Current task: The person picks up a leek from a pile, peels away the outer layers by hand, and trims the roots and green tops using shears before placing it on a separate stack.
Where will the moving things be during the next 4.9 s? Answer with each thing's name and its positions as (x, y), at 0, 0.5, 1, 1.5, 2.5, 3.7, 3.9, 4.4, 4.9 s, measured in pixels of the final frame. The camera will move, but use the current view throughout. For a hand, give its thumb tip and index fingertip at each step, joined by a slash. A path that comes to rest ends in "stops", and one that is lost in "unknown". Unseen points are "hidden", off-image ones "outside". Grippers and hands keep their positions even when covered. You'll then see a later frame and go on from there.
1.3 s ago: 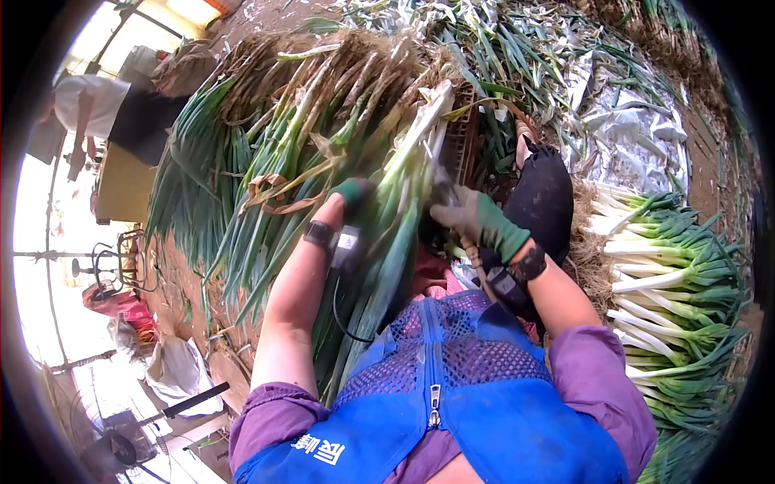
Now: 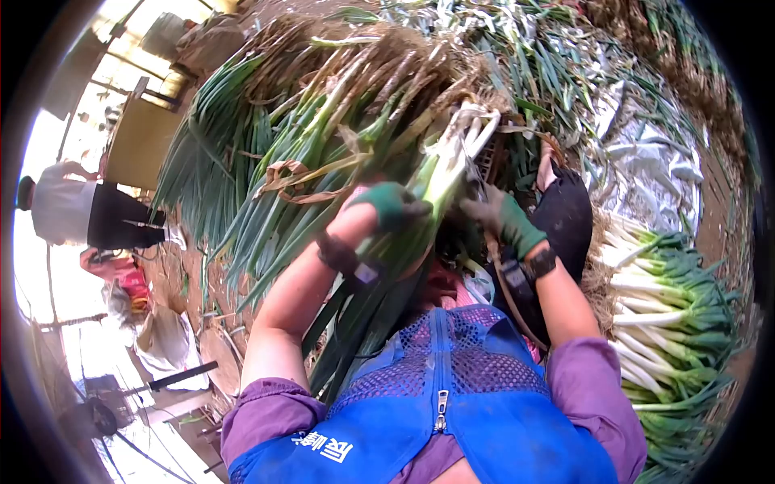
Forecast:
bunch of partly peeled leeks: (430, 203) (414, 215) (414, 215) (426, 215) (423, 204) (413, 207) (413, 211) (419, 212) (411, 212)
metal trimming tool with hose: (476, 188) (474, 202) (477, 203) (475, 219) (481, 157) (473, 232) (463, 231) (479, 208) hidden
single leek with roots: hidden (305, 152) (374, 179) (396, 186) hidden hidden hidden hidden hidden
left hand: (424, 202)/(413, 207) (322, 161)/(298, 145) (399, 181)/(373, 157) (407, 205)/(415, 191) (415, 207)/(430, 200) (404, 180)/(396, 178) (424, 191)/(420, 195) (441, 199)/(430, 180) (356, 152)/(354, 152)
right hand: (465, 202)/(473, 193) (463, 225)/(473, 202) (465, 226)/(474, 209) (461, 257)/(468, 233) (465, 180)/(468, 182) (467, 273)/(473, 254) (464, 265)/(467, 245) (471, 217)/(495, 197) (438, 213)/(433, 203)

